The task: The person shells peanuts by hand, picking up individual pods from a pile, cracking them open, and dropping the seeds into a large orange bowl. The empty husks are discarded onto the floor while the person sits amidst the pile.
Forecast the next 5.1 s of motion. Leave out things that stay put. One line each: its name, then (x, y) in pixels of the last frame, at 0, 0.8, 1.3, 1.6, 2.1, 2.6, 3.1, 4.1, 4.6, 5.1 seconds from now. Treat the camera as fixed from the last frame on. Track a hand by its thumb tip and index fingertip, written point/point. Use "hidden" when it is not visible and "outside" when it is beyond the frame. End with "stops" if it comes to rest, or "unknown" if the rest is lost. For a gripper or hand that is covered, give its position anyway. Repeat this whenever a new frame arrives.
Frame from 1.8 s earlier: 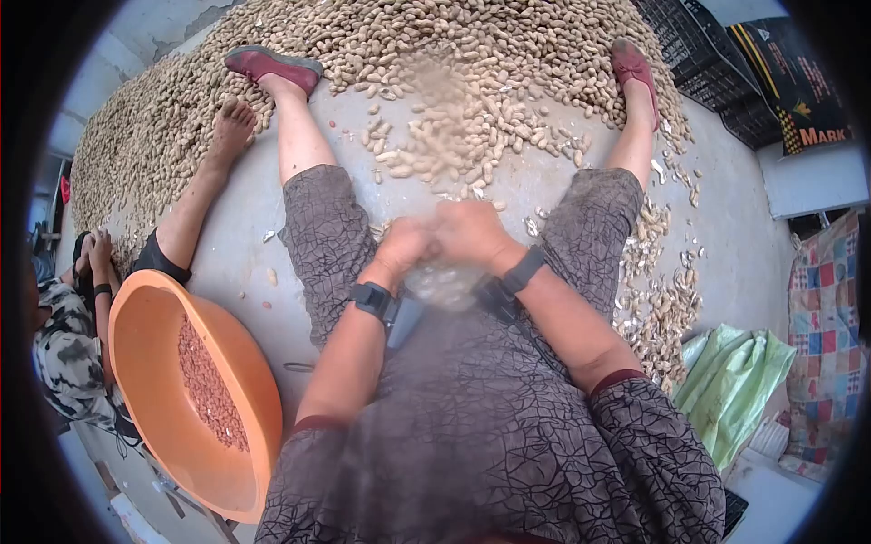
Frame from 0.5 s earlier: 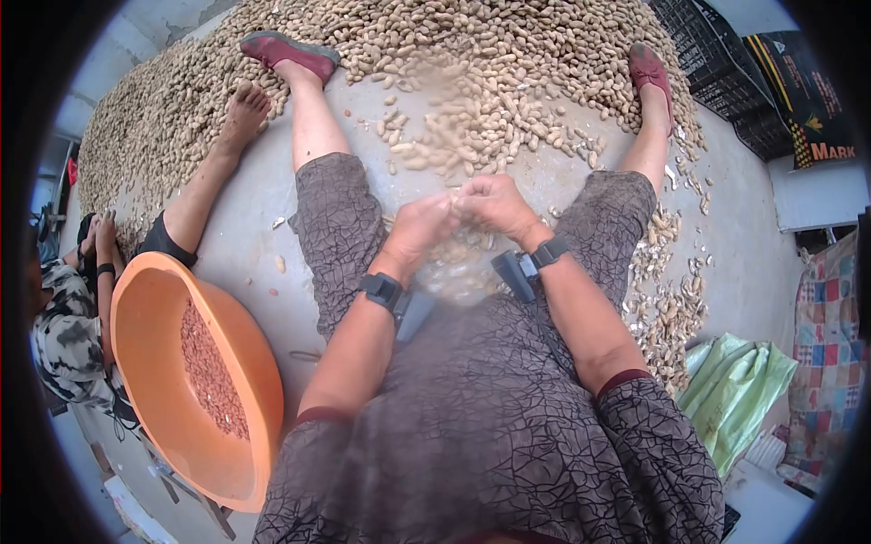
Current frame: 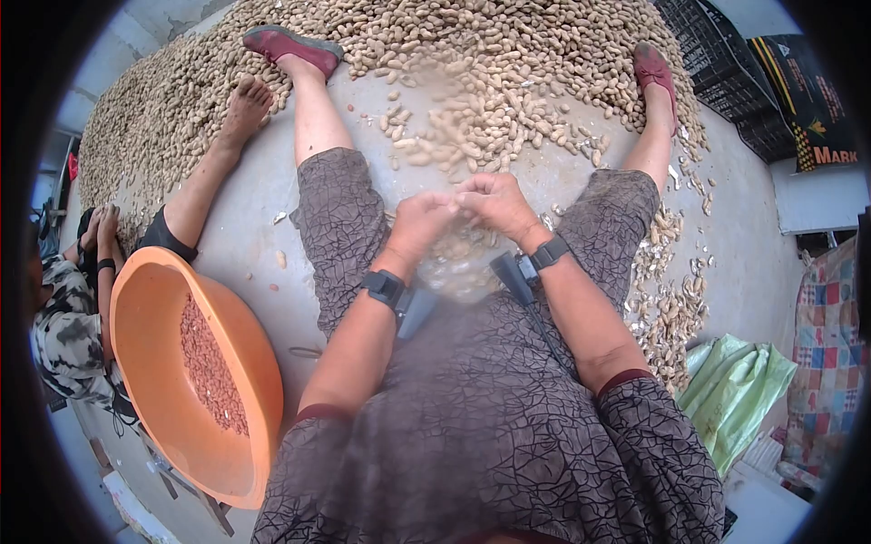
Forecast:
left hand: (456, 206)/(456, 204) (456, 211)/(459, 209) (458, 218)/(460, 218) (451, 209)/(458, 211) (451, 198)/(458, 193) (447, 195)/(454, 191) (442, 192)/(449, 192) (441, 193)/(455, 200) (434, 199)/(445, 202) (432, 197)/(442, 192)
right hand: (459, 199)/(459, 199) (463, 202)/(464, 206) (465, 205)/(465, 213) (467, 198)/(465, 204) (462, 193)/(462, 195) (460, 189)/(459, 197) (463, 191)/(460, 195) (458, 200)/(456, 193) (475, 195)/(472, 194) (506, 183)/(499, 173)

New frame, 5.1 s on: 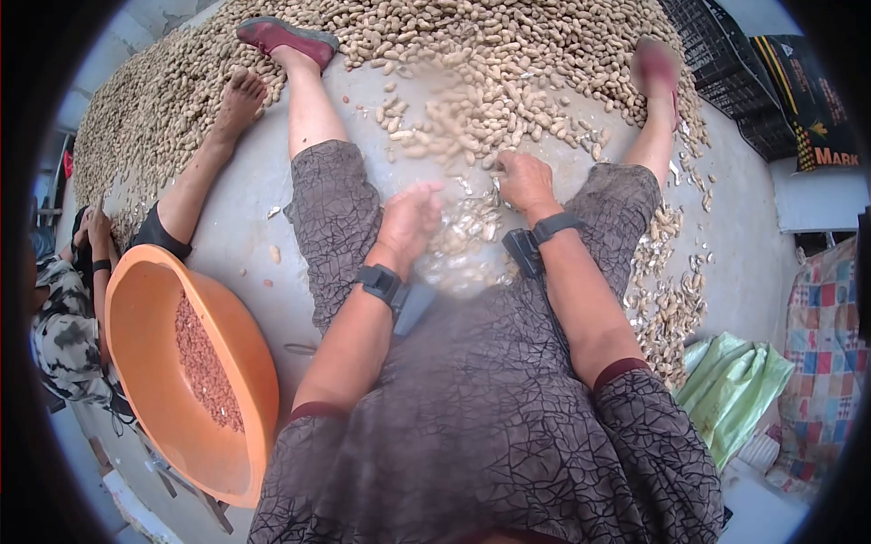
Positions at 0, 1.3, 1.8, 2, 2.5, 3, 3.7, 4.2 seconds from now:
peanut pod: (495, 166) (453, 195) (446, 192) (448, 192) (447, 181) (456, 182) (436, 193) (450, 192)
left hand: (428, 191)/(439, 185) (453, 197)/(462, 197) (458, 200)/(472, 191) (460, 211)/(469, 204) (443, 186)/(454, 181) (440, 194)/(451, 184) (432, 188)/(447, 188) (444, 185)/(463, 186)
right hand: (504, 176)/(498, 166) (454, 197)/(452, 195) (451, 194)/(436, 197) (455, 193)/(445, 194) (454, 178)/(452, 194) (450, 188)/(449, 196) (439, 202)/(448, 204) (455, 189)/(451, 191)

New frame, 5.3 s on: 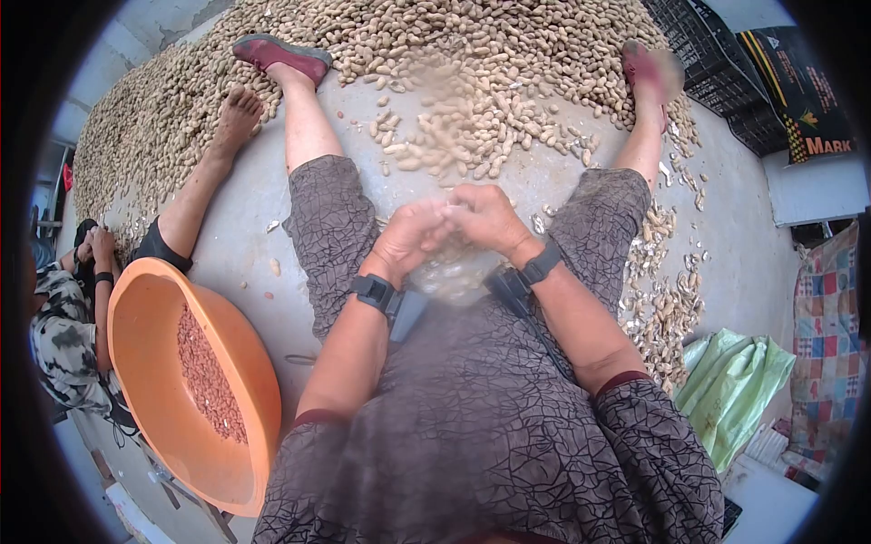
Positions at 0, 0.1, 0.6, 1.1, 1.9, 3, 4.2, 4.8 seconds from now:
peanut pod: hidden hidden hidden hidden (477, 166) (444, 209) (435, 197) (438, 193)
left hand: (445, 214)/(450, 213) (446, 216)/(451, 216) (444, 222)/(450, 215) (433, 227)/(443, 218) (425, 210)/(431, 197) (426, 197)/(439, 201) (445, 201)/(459, 195) (440, 199)/(448, 187)
right hand: (452, 209)/(452, 212) (450, 213)/(453, 216) (444, 216)/(455, 217) (445, 213)/(457, 213) (485, 182)/(483, 174) (448, 197)/(445, 201) (438, 199)/(429, 199) (442, 192)/(442, 206)

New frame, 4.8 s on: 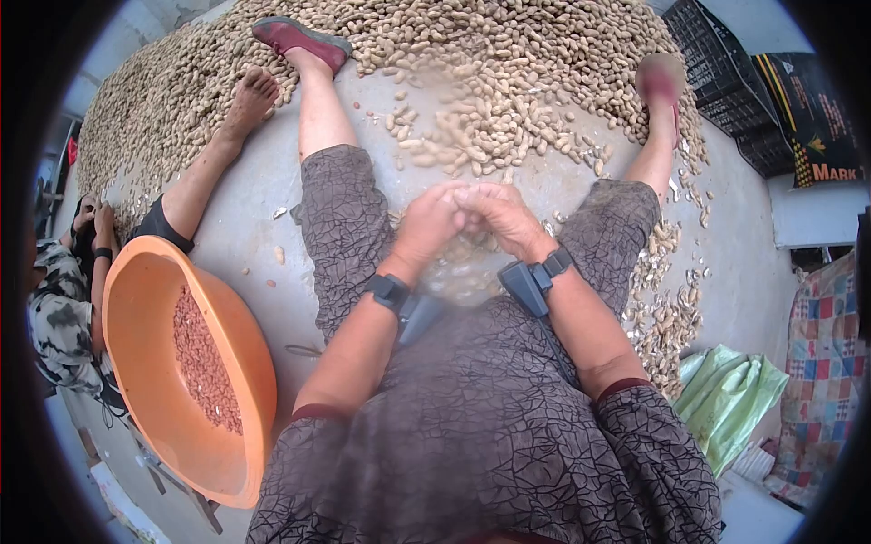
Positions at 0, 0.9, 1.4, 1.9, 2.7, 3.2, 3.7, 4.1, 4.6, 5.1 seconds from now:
peanut pod: (456, 192) (453, 192) (446, 207) (470, 201) (483, 201) hidden hidden hidden hidden hidden
peanut pod: hidden hidden hidden hidden hidden hidden hidden (488, 170) (494, 182) (455, 200)
left hand: (457, 198)/(465, 187) (439, 196)/(451, 188) (437, 194)/(450, 202) (431, 194)/(453, 193) (447, 200)/(457, 193) (416, 192)/(437, 171) (425, 187)/(438, 178) (420, 185)/(430, 196) (437, 196)/(447, 190) (449, 195)/(456, 197)
right hand: (462, 191)/(461, 205) (454, 193)/(453, 203) (446, 216)/(458, 209) (478, 199)/(481, 208) (488, 199)/(495, 209) (497, 186)/(499, 198) (439, 215)/(435, 220) (488, 170)/(490, 171) (486, 187)/(491, 189) (464, 201)/(461, 199)

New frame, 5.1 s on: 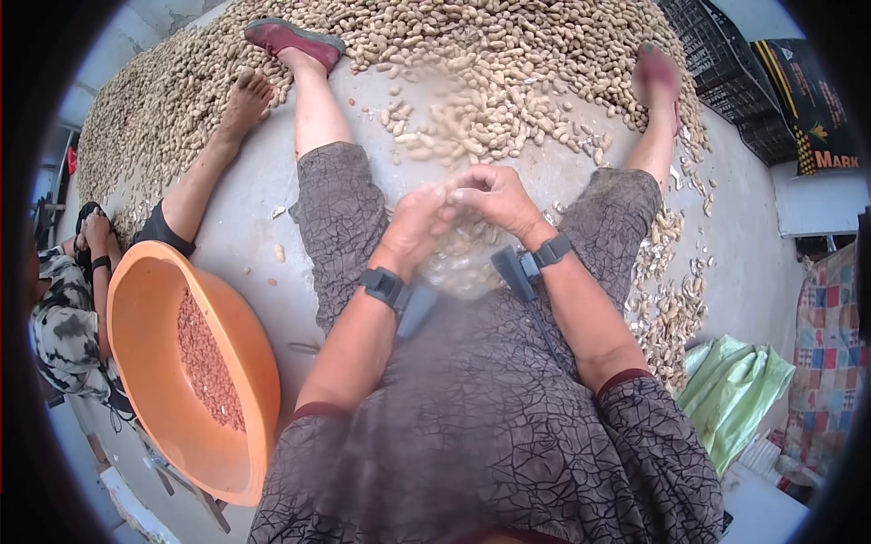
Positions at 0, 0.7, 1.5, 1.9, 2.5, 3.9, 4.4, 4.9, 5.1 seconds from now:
peanut pod: (450, 193) (454, 190) (454, 182) (454, 183) (444, 185) (475, 198) hidden hidden hidden
peanut pod: hidden hidden hidden hidden hidden hidden (487, 158) (481, 170) (452, 187)
left hand: (444, 187)/(452, 190) (456, 204)/(473, 186) (451, 190)/(465, 190) (448, 188)/(455, 180) (433, 185)/(446, 179) (428, 189)/(438, 192) (426, 189)/(436, 192) (432, 191)/(444, 195) (440, 186)/(451, 192)
right hand: (459, 194)/(456, 192) (458, 191)/(441, 194) (458, 177)/(454, 191) (453, 186)/(450, 197) (449, 190)/(443, 190) (474, 209)/(481, 212) (486, 172)/(489, 162) (487, 171)/(487, 168) (463, 187)/(463, 184)

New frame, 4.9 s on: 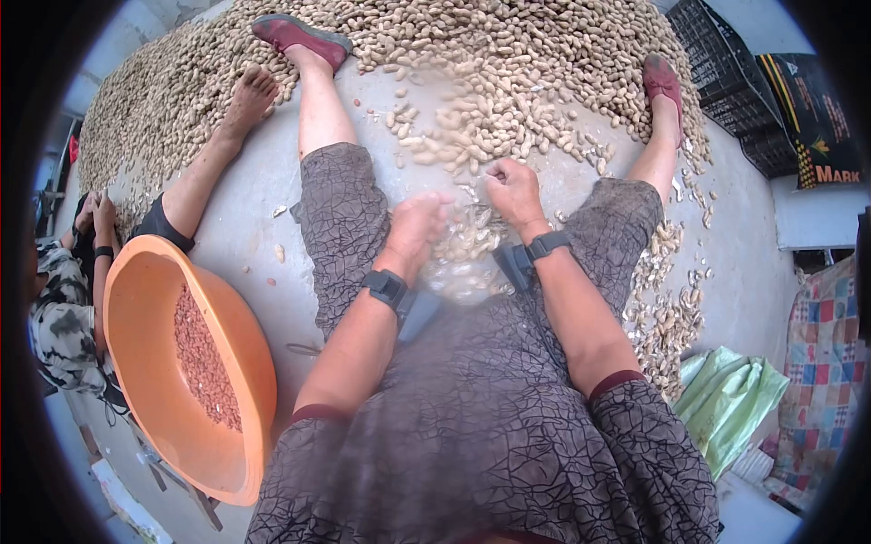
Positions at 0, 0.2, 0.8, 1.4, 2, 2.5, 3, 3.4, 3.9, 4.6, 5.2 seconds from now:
peanut pod: (486, 177) (457, 193) (465, 197) (470, 201) (479, 196) (471, 210) (465, 203) (461, 205) (450, 195) (445, 208) (462, 196)
left hand: (436, 196)/(448, 201) (445, 192)/(455, 198) (456, 204)/(463, 204) (464, 210)/(471, 207) (478, 207)/(483, 210) (471, 217)/(468, 216) (460, 205)/(460, 210) (457, 207)/(458, 212) (443, 185)/(450, 199) (447, 198)/(452, 206) (445, 201)/(453, 208)
right hand: (492, 178)/(491, 175) (468, 194)/(468, 191) (470, 200)/(470, 201) (473, 202)/(474, 202) (475, 195)/(480, 199) (470, 209)/(474, 216) (471, 199)/(468, 207) (467, 203)/(466, 212) (462, 194)/(459, 201) (457, 217)/(456, 207) (469, 190)/(466, 196)

